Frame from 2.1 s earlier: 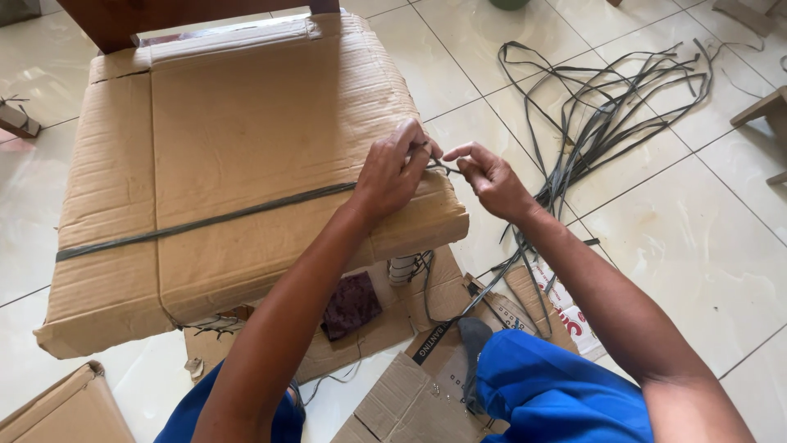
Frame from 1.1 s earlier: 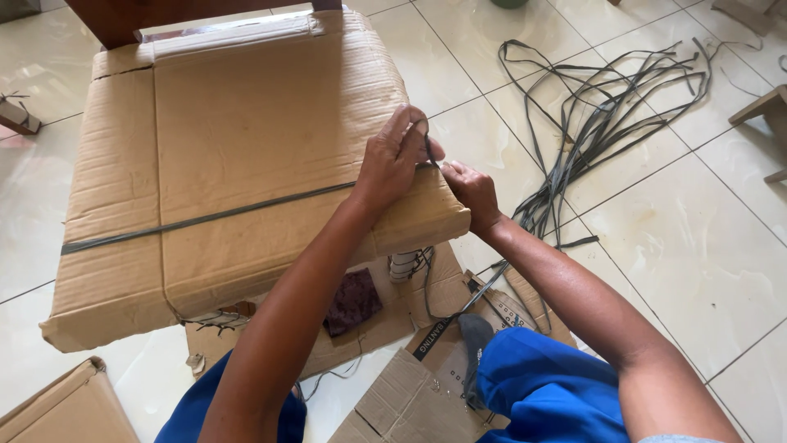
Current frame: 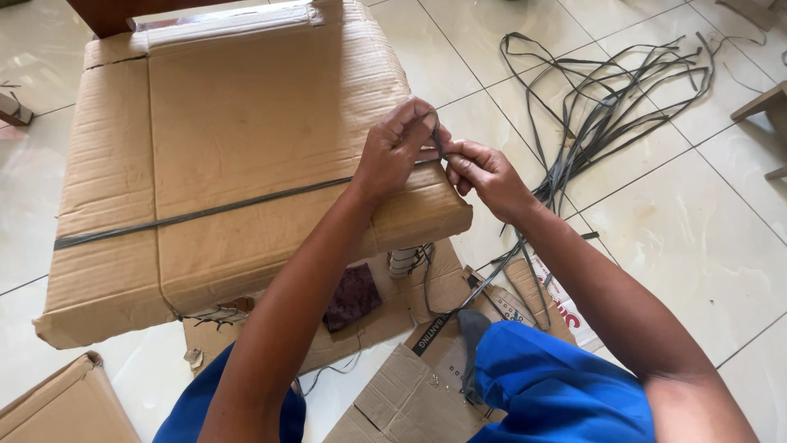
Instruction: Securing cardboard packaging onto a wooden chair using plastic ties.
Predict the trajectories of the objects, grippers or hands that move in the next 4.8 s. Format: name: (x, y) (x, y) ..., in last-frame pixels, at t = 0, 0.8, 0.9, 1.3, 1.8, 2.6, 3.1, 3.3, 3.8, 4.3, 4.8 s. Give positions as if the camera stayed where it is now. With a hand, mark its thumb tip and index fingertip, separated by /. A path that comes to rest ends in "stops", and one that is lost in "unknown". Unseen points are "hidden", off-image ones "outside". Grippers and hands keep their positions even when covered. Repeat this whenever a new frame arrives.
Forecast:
dark plastic tie: (251, 202) (254, 203) (255, 202) (257, 200) (257, 201) (258, 200) (253, 199) (251, 200) (249, 202) (277, 212) (277, 212)
left hand: (429, 118)/(436, 126) (440, 156)/(445, 143) (438, 155)/(441, 145) (443, 156)/(442, 150) (443, 148)/(444, 147) (445, 160)/(450, 153) (441, 157)/(442, 154) (438, 154)/(441, 149) (435, 155)/(439, 149) (464, 167)/(447, 170) (505, 303)/(501, 299)
right hand: (454, 159)/(441, 157) (452, 155)/(449, 163) (453, 154)/(450, 164) (459, 150)/(465, 151) (451, 161)/(450, 158) (458, 163)/(448, 160) (454, 169)/(450, 169) (454, 176)/(457, 175) (469, 203)/(459, 193) (490, 206)/(486, 204) (554, 274)/(550, 268)

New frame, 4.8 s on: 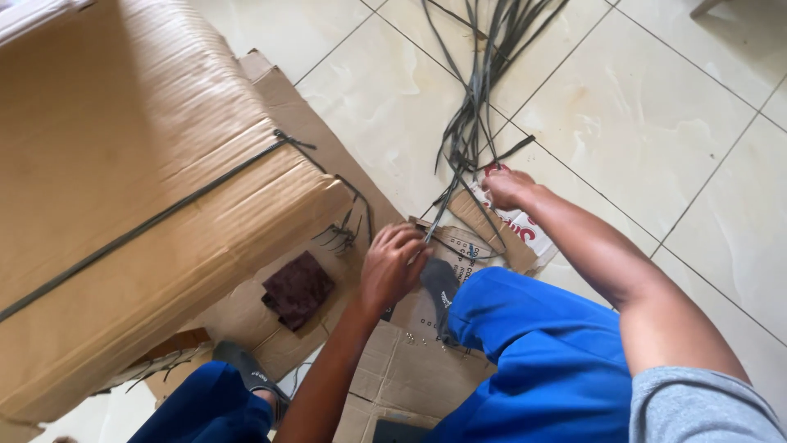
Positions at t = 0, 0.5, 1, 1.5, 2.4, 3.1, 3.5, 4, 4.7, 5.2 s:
dark plastic tie: hidden hidden hidden hidden (405, 157) (333, 231) (351, 222) (355, 195) (174, 300) (215, 278)
left hand: (429, 252)/(425, 248) (401, 312)/(398, 274) (409, 315)/(403, 274) (410, 313)/(406, 271) (396, 271)/(382, 238) (212, 331)/(236, 331) (76, 382)/(84, 378) (42, 327)/(54, 305) outside (138, 393)/(132, 394)
right hand: (487, 197)/(483, 191) (483, 227)/(473, 218) (449, 226)/(442, 225) (525, 214)/(517, 195) (392, 264)/(393, 262) (266, 316)/(274, 311) (182, 295)/(203, 300) (189, 249)/(169, 250) (191, 298)/(182, 293) (274, 256)/(277, 255)

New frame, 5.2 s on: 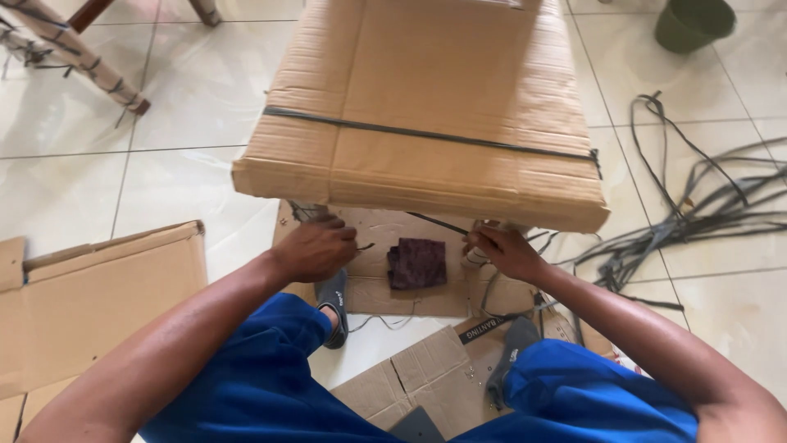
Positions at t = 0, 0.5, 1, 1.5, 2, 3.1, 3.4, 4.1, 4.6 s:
dark plastic tie: (437, 221) (421, 227) (433, 233) (480, 232) (488, 229) hidden hidden hidden (592, 140)
left hand: (348, 255)/(340, 252) (457, 257)/(460, 239) (385, 224)/(388, 207) (461, 240)/(459, 231) (488, 238)/(486, 226) (431, 199)/(431, 181) (402, 217)/(404, 204) (391, 214)/(393, 215) (346, 234)/(344, 240)
right hand: (474, 238)/(469, 239) (474, 250)/(469, 245) (507, 251)/(507, 251) (498, 241)/(495, 236) (500, 238)/(495, 230) (534, 197)/(522, 189) (528, 191)/(517, 179) (537, 188)/(527, 179) (583, 154)/(577, 147)

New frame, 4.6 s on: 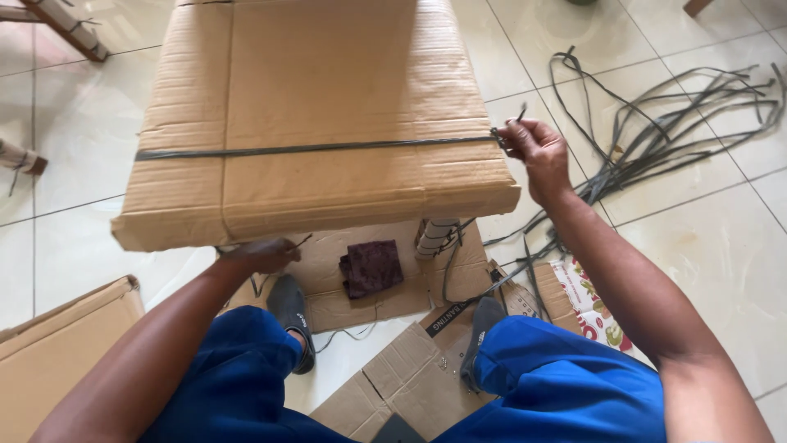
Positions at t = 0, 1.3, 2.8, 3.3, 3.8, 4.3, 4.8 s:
dark plastic tie: (521, 113) (296, 113) (313, 106) (333, 100) (324, 94) (322, 101) (324, 89)
left hand: (299, 253)/(299, 259) (415, 110)/(413, 106) (147, 110)/(152, 106) (163, 110)/(158, 107) (443, 90)/(452, 78) (488, 90)/(481, 93) (492, 80)/(489, 74)
right hand: (511, 132)/(505, 125) (477, 107)/(479, 105) (470, 114)/(474, 112) (499, 96)/(507, 100) (514, 77)/(517, 86) (510, 73)/(515, 77) (496, 91)/(496, 95)

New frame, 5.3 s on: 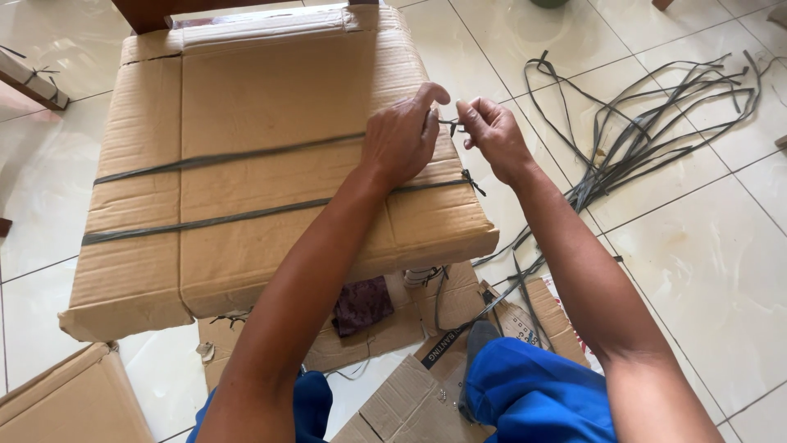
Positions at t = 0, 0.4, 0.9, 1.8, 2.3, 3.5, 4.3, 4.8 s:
left hand: (434, 112)/(442, 98) (427, 112)/(431, 96) (452, 117)/(460, 101) (449, 128)/(444, 128) (445, 126)/(438, 129) stops
right hand: (460, 105)/(457, 122) (453, 117)/(464, 143) (443, 132)/(446, 145) (461, 116)/(473, 135) (475, 100)/(484, 110) (451, 133)/(455, 136) (455, 124)/(455, 125) (452, 131)/(454, 128)

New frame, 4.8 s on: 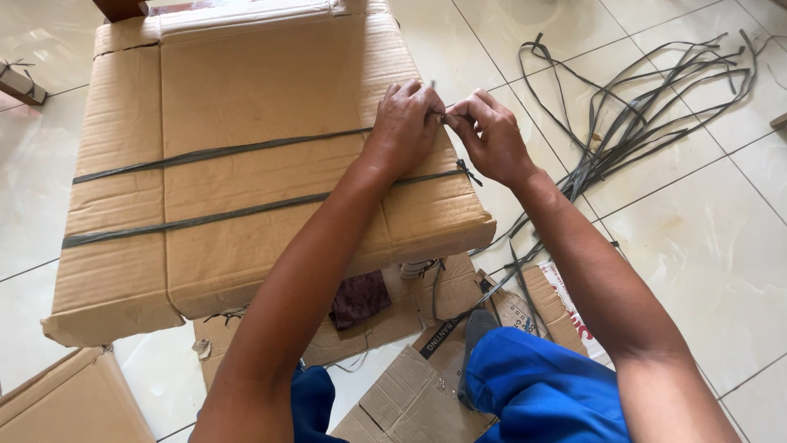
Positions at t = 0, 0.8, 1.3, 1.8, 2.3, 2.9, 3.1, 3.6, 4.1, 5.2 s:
dark plastic tie: (262, 145) (262, 143) (260, 142) (256, 136) (311, 132) stops
dark plastic tie: hidden hidden hidden hidden hidden (496, 289) (496, 289) (499, 300) (508, 292) (440, 296)
left hand: (436, 112)/(437, 110) (435, 113)/(433, 113) (431, 119)/(431, 109) (445, 115)/(444, 112) (560, 253)/(563, 247) (451, 340)/(456, 322) (456, 344)/(461, 328) (482, 326)/(486, 312) (483, 307)/(479, 310) (259, 340)/(262, 338)
right hand: (449, 117)/(451, 114) (452, 117)/(448, 121) (452, 142)/(451, 138) (460, 166)/(456, 160) (554, 218)/(546, 211) (587, 258)/(577, 256) (576, 256)/(560, 254) (509, 284)/(500, 276) (529, 269)/(546, 274) (335, 342)/(342, 333)

